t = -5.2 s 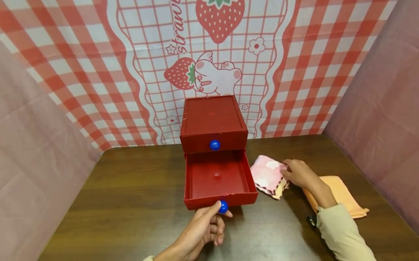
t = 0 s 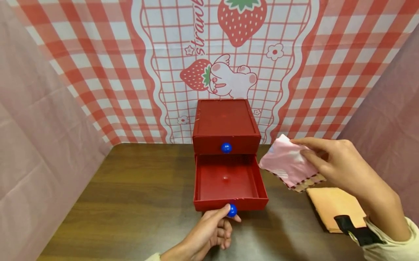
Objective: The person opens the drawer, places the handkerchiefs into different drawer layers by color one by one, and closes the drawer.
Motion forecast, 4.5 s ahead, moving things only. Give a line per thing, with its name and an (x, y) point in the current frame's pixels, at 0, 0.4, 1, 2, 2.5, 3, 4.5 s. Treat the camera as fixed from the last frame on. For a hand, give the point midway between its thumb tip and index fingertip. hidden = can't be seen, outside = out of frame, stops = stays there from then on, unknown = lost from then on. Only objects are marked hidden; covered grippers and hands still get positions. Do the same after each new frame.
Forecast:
red drawer with blue knob: (228, 186) (229, 186) (228, 186) (228, 202) stops
pink patterned handkerchief: (289, 162) (284, 157) (256, 150) (224, 173) (227, 178) (224, 179) (234, 170)
right hand: (299, 148) (295, 141) (265, 138) (232, 167) (229, 168) (226, 166) (230, 164)

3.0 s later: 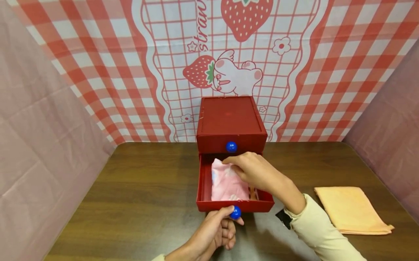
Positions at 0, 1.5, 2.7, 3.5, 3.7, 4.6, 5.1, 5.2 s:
red drawer with blue knob: (234, 203) (235, 203) (235, 203) (238, 198) (235, 192) (233, 178) (230, 165) (230, 165)
pink patterned handkerchief: (230, 182) (241, 174) stops
left hand: (242, 214) (243, 214) (244, 214) (246, 207) (244, 201) (243, 187) (239, 174) (239, 173)
right hand: (231, 166) (235, 164) (246, 135) stops

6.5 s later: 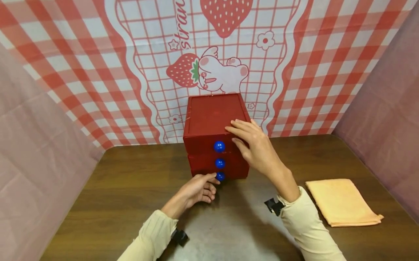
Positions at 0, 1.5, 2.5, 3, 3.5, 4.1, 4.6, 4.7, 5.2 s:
red drawer with blue knob: (220, 174) (217, 173) (217, 175) (217, 181) (219, 184) (221, 189) (222, 190) (221, 191) (220, 195)
left hand: (223, 179) (227, 179) (229, 187) (230, 196) (231, 202) (233, 213) (234, 220) (234, 222) (234, 227)

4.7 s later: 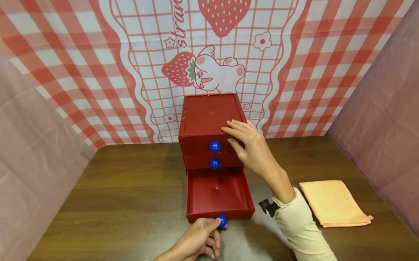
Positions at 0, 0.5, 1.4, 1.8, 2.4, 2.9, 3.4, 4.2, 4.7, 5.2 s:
left hand: (229, 223) (229, 228) (229, 230) (228, 230) (229, 230) (229, 231) stops

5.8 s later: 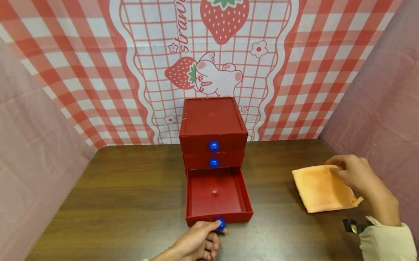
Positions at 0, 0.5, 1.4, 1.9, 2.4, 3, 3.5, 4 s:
orange handkerchief: (324, 188) (326, 182) (318, 173) (307, 175) (276, 171) (244, 160) (220, 166) (206, 171)
right hand: (330, 166) (333, 160) (332, 154) (325, 155) (307, 155) (283, 149) (253, 154) (234, 161)

